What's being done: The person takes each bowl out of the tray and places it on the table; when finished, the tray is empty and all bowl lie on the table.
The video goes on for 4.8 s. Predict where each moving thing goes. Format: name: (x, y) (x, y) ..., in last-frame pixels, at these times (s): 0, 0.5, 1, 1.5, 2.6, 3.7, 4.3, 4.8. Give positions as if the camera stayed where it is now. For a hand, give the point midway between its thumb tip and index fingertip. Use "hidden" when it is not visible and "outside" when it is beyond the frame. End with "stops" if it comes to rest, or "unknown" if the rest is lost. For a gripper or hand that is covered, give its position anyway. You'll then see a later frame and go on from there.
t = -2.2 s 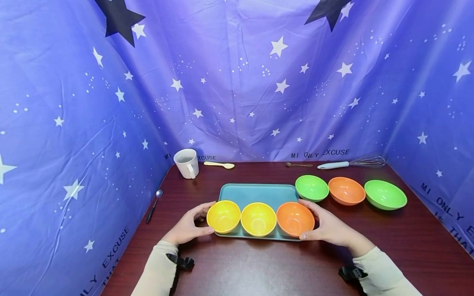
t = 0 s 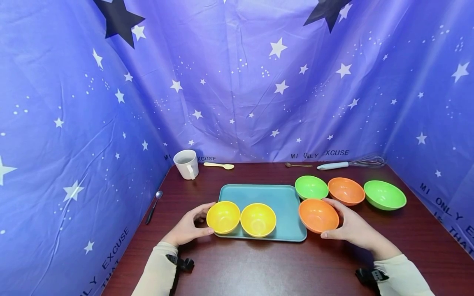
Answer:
right hand: (327, 216) (329, 218) (329, 218) (329, 218) (330, 215) (297, 200) (277, 207) (268, 214)

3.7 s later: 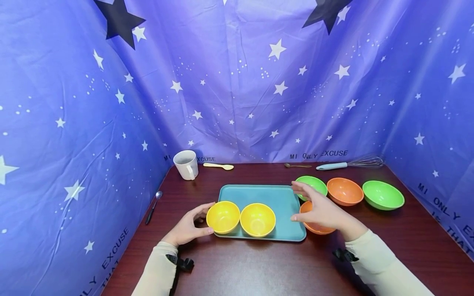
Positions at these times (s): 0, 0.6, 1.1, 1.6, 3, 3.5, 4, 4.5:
yellow bowl: (258, 220) (258, 220) (258, 220) (258, 219) (259, 214) (263, 207) (272, 199) (288, 194)
right hand: (296, 200) (276, 206) (268, 213) (265, 218) (265, 215) (270, 208) (279, 199) (296, 194)

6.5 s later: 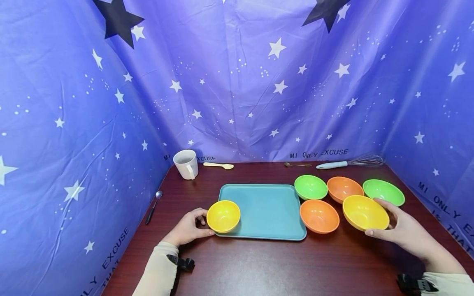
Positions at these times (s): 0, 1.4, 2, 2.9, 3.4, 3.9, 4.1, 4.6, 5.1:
right hand: (376, 214) (372, 221) (372, 221) (370, 200) (343, 188) (307, 185) (296, 187) (273, 194) (258, 201)

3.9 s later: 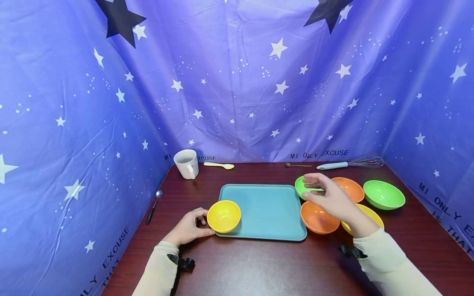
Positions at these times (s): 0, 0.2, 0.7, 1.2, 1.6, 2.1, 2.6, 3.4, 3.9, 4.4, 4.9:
yellow bowl: (224, 217) (224, 217) (224, 217) (224, 217) (224, 217) (224, 217) (224, 217) (224, 217) (227, 211) (238, 199) (257, 192)
right hand: (307, 186) (297, 187) (274, 194) (259, 201) (252, 205) (245, 208) (238, 209) (236, 207) (240, 203) (252, 191) (273, 183)

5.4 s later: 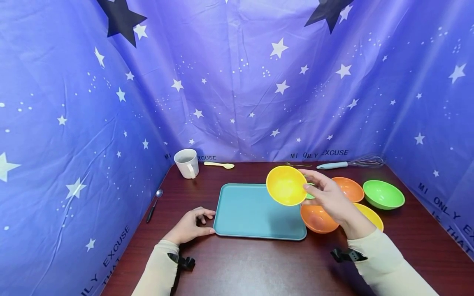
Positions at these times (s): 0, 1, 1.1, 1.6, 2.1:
yellow bowl: (287, 186) (355, 194) (363, 197) (389, 204) hidden
right hand: (304, 179) (375, 193) (383, 196) (412, 206) unknown

